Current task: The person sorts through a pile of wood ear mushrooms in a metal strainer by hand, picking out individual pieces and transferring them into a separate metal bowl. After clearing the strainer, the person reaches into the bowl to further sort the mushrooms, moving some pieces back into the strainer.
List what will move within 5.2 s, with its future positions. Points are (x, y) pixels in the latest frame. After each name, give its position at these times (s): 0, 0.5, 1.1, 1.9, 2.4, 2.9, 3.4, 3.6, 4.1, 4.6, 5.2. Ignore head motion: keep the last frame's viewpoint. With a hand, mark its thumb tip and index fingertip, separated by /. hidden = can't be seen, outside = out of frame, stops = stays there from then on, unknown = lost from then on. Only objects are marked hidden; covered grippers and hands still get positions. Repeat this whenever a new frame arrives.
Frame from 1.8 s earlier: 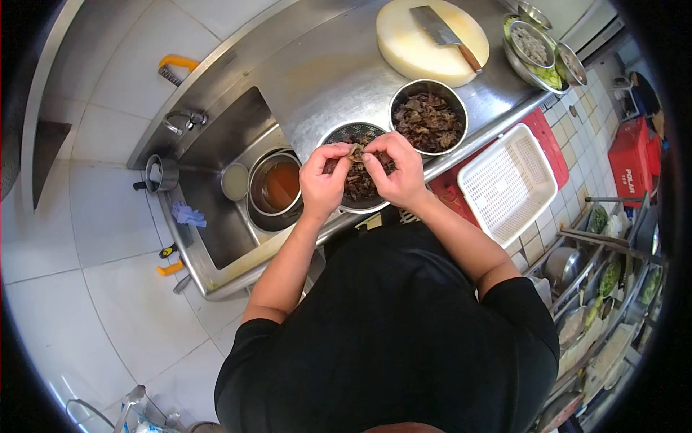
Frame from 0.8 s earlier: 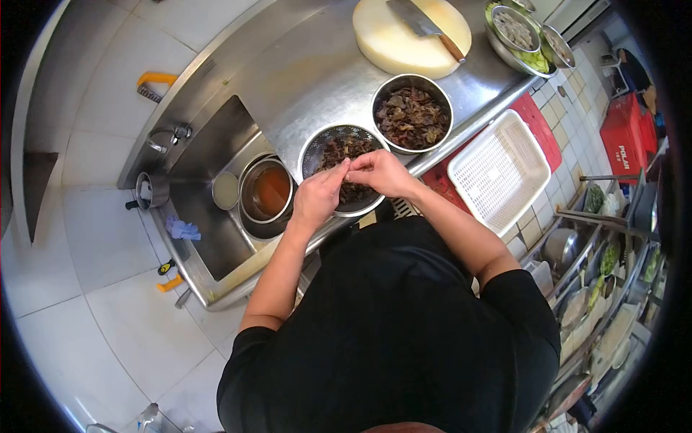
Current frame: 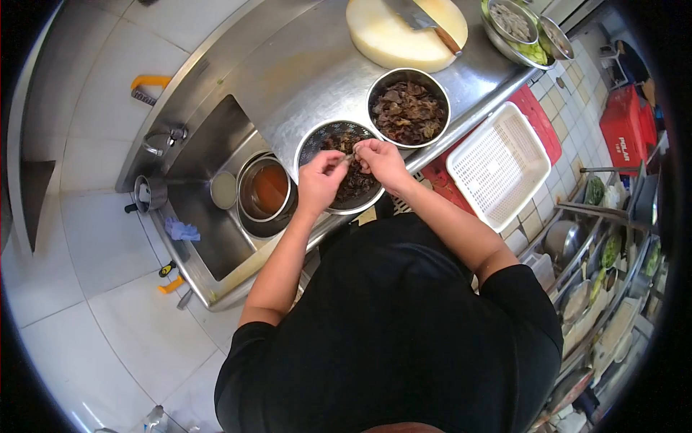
brown wood ear mushroom piece: hidden hidden (327, 164) (330, 148) (335, 153) (340, 151) (343, 157) (341, 156) (329, 165) (341, 145) (396, 107)
left hand: (343, 162)/(341, 154) (342, 165)/(341, 162) (322, 166)/(324, 162) (327, 152)/(333, 151) (332, 156)/(335, 156) (338, 154)/(338, 152) (343, 160)/(341, 159) (341, 160)/(336, 161) (327, 169)/(319, 171) (337, 147)/(335, 141) (360, 102)/(356, 87)
right hand: (356, 148)/(353, 152) (370, 180)/(370, 177) (338, 168)/(336, 159) (343, 154)/(341, 146) (347, 157)/(344, 148) (346, 156)/(346, 153) (355, 158)/(354, 153) (348, 161)/(347, 155) (349, 163)/(352, 159) (349, 148)/(348, 138) (355, 184)/(360, 177)

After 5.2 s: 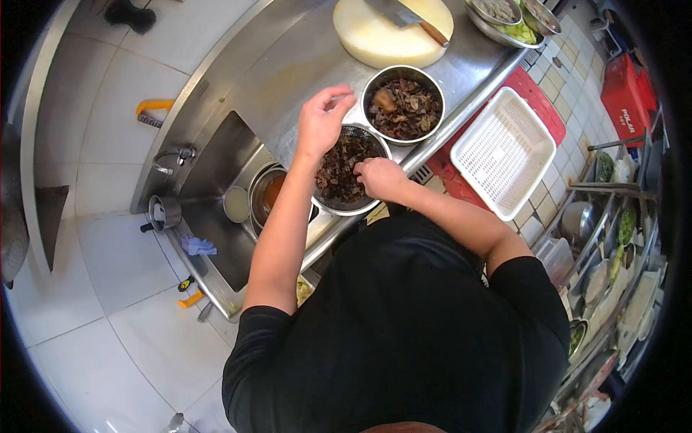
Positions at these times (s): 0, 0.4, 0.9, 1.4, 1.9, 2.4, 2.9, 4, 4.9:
brown wood ear mushroom piece: hidden hidden (331, 160) (336, 160) (333, 158) (378, 107) hidden hidden hidden
left hand: (351, 103)/(347, 90) (319, 163)/(314, 158) (332, 164)/(330, 162) (337, 156)/(337, 160) (328, 153)/(331, 159) (338, 117)/(339, 115) (324, 169)/(320, 168) (329, 161)/(327, 160) (326, 164)/(327, 161)
right hand: (359, 184)/(363, 178) (357, 170)/(357, 163) (336, 164)/(338, 157) (345, 167)/(348, 161) (346, 149)/(348, 157) (368, 186)/(369, 176) (358, 185)/(357, 171) (341, 167)/(342, 160) (350, 144)/(346, 149)

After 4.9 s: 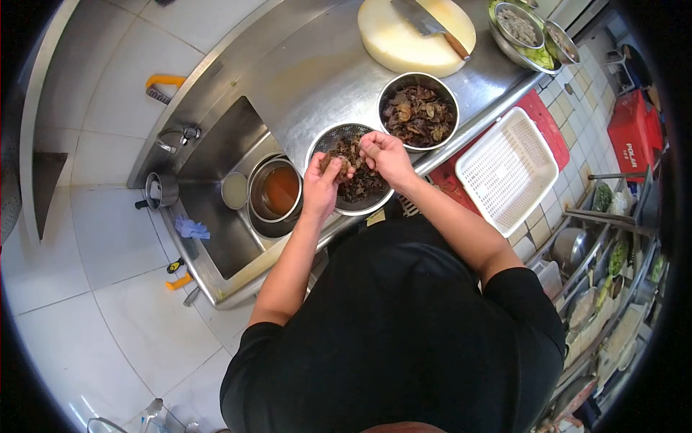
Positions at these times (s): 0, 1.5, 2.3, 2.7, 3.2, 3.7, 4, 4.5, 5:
brown wood ear mushroom piece: hidden hidden (341, 158) (350, 157) (358, 149) (358, 144) (353, 146) (380, 100) hidden
left hand: (336, 161)/(337, 158) (334, 186)/(321, 177) (332, 150)/(343, 158) (343, 150)/(351, 154) (351, 147)/(354, 146) (353, 146)/(356, 146) (347, 147)/(350, 145) (370, 107)/(375, 108) (339, 181)/(337, 175)
right hand: (362, 144)/(358, 148) (410, 129)/(419, 103) (350, 161)/(351, 151) (353, 160)/(355, 155) (363, 146)/(366, 141) (365, 148)/(365, 141) (362, 144)/(362, 143) (367, 173)/(367, 172) (367, 169)/(367, 161)

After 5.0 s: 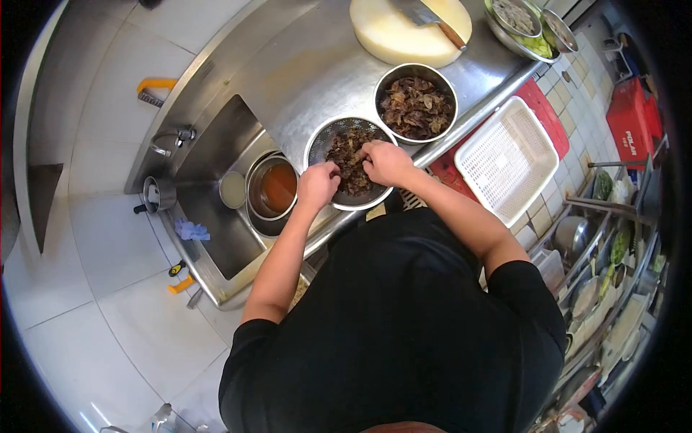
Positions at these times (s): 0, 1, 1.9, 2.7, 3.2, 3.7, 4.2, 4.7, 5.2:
brown wood ear mushroom piece: hidden hidden hidden (337, 147) (341, 152) (343, 155) (345, 161) (338, 114) hidden
left hand: (338, 178)/(335, 171) (335, 151)/(335, 145) (331, 170)/(329, 163) (334, 154)/(338, 161) (336, 161)/(338, 152) (340, 158)/(342, 147) (341, 162)/(352, 158) (332, 117)/(342, 118) (342, 182)/(338, 160)
right hand: (366, 164)/(365, 156) (368, 165)/(364, 156) (365, 169)/(363, 160) (345, 153)/(345, 137) (349, 154)/(351, 147) (346, 157)/(352, 156) (348, 164)/(352, 166) (367, 178)/(369, 170) (372, 165)/(371, 163)

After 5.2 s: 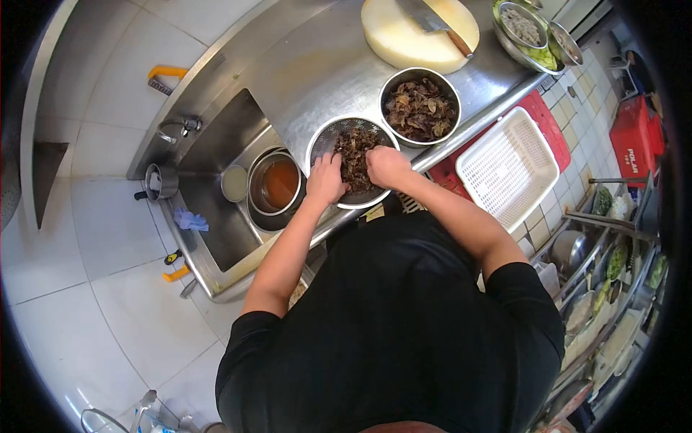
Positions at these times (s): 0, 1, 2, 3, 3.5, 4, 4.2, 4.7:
brown wood ear mushroom piece: hidden hidden hidden (343, 151) (339, 151) (341, 151) (347, 157) (375, 98)
left hand: (344, 180)/(340, 158) (325, 161)/(329, 148) (351, 158)/(347, 147) (340, 159)/(332, 153) (336, 155)/(330, 153) (338, 155)/(333, 153) (344, 155)/(343, 154) (353, 105)/(355, 95)
right hand: (373, 165)/(373, 163) (375, 154)/(371, 134) (366, 156)/(361, 134) (358, 151)/(355, 137) (348, 158)/(350, 148) (350, 160)/(352, 154) (354, 157)/(355, 153) (376, 178)/(365, 163)

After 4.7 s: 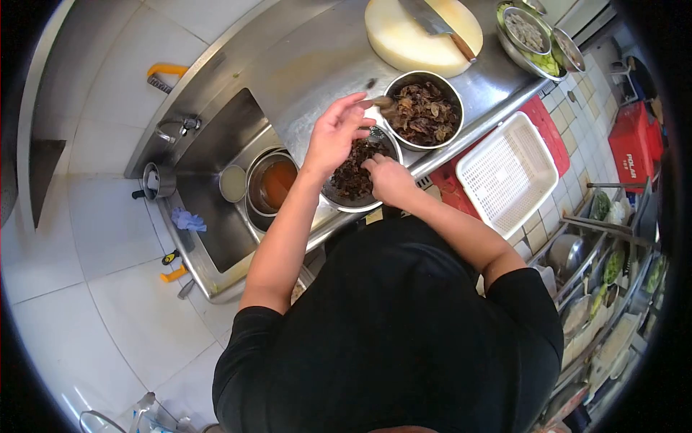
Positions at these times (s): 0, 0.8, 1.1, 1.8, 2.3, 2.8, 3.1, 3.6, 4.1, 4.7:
brown wood ear mushroom piece: hidden hidden hidden (349, 149) (348, 148) (354, 150) (356, 153) (378, 108) hidden hidden
left hand: (357, 109)/(360, 98) (339, 173)/(336, 165) (332, 153)/(333, 146) (343, 156)/(337, 153) (346, 157)/(345, 153) (354, 160)/(352, 155) (352, 159)/(352, 156) (361, 104)/(361, 98) (337, 172)/(341, 152) (340, 161)/(341, 149)
right hand: (377, 182)/(367, 166) (350, 148)/(350, 140) (362, 151)/(366, 150) (356, 151)/(357, 151) (352, 154)/(352, 153) (360, 152)/(360, 150) (363, 146)/(361, 149) (375, 172)/(373, 163) (372, 160)/(376, 157) (359, 160)/(360, 147)

